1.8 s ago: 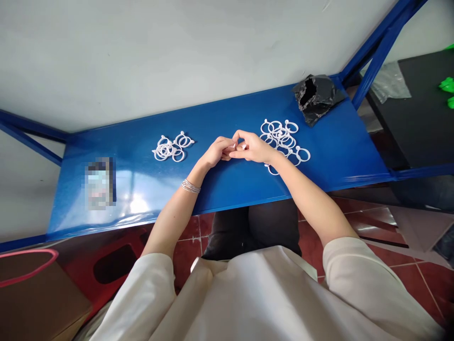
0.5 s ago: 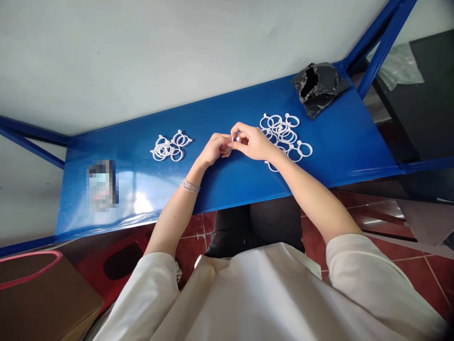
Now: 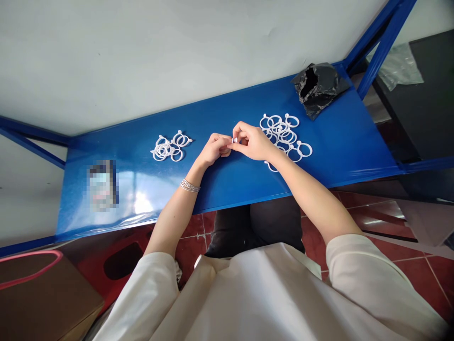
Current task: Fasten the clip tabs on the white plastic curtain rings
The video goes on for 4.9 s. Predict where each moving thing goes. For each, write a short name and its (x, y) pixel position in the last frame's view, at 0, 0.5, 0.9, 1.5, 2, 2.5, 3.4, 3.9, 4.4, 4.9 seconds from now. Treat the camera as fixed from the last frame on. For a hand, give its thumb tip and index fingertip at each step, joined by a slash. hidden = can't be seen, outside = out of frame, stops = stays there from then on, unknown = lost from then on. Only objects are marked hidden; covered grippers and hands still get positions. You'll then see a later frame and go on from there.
white plastic curtain ring: (236, 140) (235, 132) (236, 133) (235, 136) (237, 139) (237, 140) (242, 138) (247, 139) stops
white plastic curtain ring: (265, 123) hidden hidden hidden hidden hidden (265, 125) (246, 121) (235, 132) (233, 143)
left hand: (236, 140)/(220, 149) (234, 131)/(233, 142) (238, 142)/(234, 125) (243, 143)/(235, 134) (243, 143)/(238, 136) (242, 143)/(239, 138) (242, 142)/(243, 130) (240, 137)/(240, 130) (232, 130)/(230, 134) (236, 142)/(229, 151)
right hand: (223, 147)/(237, 140) (229, 134)/(237, 133) (232, 128)/(233, 130) (234, 125)/(236, 130) (231, 128)/(238, 133) (229, 129)/(238, 133) (260, 125)/(257, 125) (244, 117)/(249, 115) (234, 133)/(238, 127) (226, 135)/(239, 145)

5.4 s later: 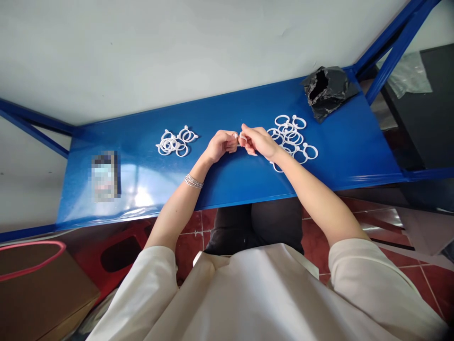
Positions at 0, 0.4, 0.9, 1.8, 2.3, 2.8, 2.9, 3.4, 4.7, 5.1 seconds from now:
white plastic curtain ring: (254, 138) (254, 138) (254, 138) (254, 138) (254, 137) (244, 141) (245, 141) (241, 146) (243, 134) (242, 137)
white plastic curtain ring: (238, 138) hidden hidden (241, 135) (235, 127) (240, 124) (239, 124) (230, 136) (228, 130) (230, 131)
left hand: (240, 135)/(227, 144) (247, 137)/(239, 147) (246, 134)/(246, 138) (246, 135)/(246, 133) (244, 131)/(238, 132) (247, 140)/(246, 127) (247, 139)/(247, 128) (243, 145)/(230, 144) (242, 134)/(236, 136) (245, 140)/(238, 138)
right hand: (234, 119)/(245, 142) (233, 131)/(253, 139) (239, 124)/(252, 138) (239, 123)/(246, 133) (251, 133)/(259, 132) (239, 138)/(246, 136) (236, 138)/(245, 135) (227, 145)/(240, 148) (237, 133)/(239, 128) (236, 136)/(239, 129)

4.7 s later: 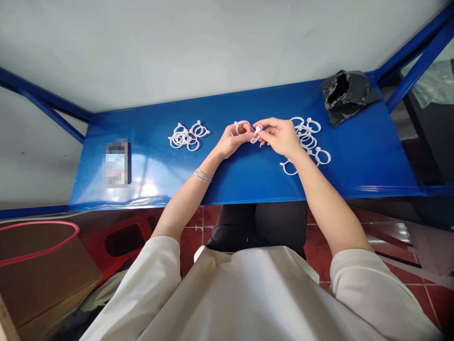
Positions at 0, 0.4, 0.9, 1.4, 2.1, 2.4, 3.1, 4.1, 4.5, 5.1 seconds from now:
white plastic curtain ring: (256, 134) (256, 136) (258, 130) (263, 135) (266, 137) (267, 130) (264, 135) (265, 138) (260, 141) (261, 134)
white plastic curtain ring: (243, 128) (244, 129) (242, 128) (241, 128) (242, 128) (240, 127) (245, 128) (250, 127) (253, 131) (245, 130)
left hand: (256, 133)/(249, 135) (259, 139)/(251, 137) (256, 130)/(248, 135) (258, 133)/(255, 134) (258, 136)/(255, 137) (256, 129)/(255, 133) (253, 120)/(257, 137) (260, 141)/(260, 140) (259, 146)/(252, 146) (261, 138)/(254, 141)
right hand: (251, 132)/(252, 127) (250, 134)/(252, 128) (248, 139)/(251, 129) (254, 138)/(257, 142) (253, 136)/(263, 145) (252, 130)/(258, 135) (252, 128)/(255, 127) (249, 131)/(253, 132) (245, 139)/(249, 138) (248, 132)/(249, 127)

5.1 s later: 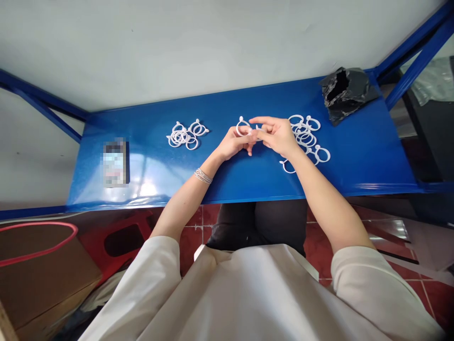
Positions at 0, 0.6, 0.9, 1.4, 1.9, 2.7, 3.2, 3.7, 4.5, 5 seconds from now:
white plastic curtain ring: (260, 133) (262, 139) (262, 135) (256, 148) (259, 132) (266, 113) (256, 125) (258, 122) (265, 120) (262, 125)
white plastic curtain ring: (243, 128) (249, 134) (253, 132) (250, 144) (250, 133) (251, 134) (252, 133) (254, 129) (252, 127) (250, 124)
left hand: (260, 136)/(252, 139) (257, 131)/(253, 153) (257, 130)/(252, 139) (258, 150)/(247, 155) (263, 140)/(245, 140) (263, 132)/(257, 134) (261, 129)/(257, 137) (258, 127)/(255, 137) (250, 116)/(248, 131) (246, 112)/(247, 131)
right hand: (246, 131)/(248, 125) (247, 139)/(250, 139) (251, 135)/(259, 138) (244, 150)/(258, 154) (249, 132)/(256, 129) (270, 103)/(267, 117) (257, 116)/(264, 127) (257, 113)/(265, 123) (260, 110)/(268, 121) (260, 112)/(270, 113)

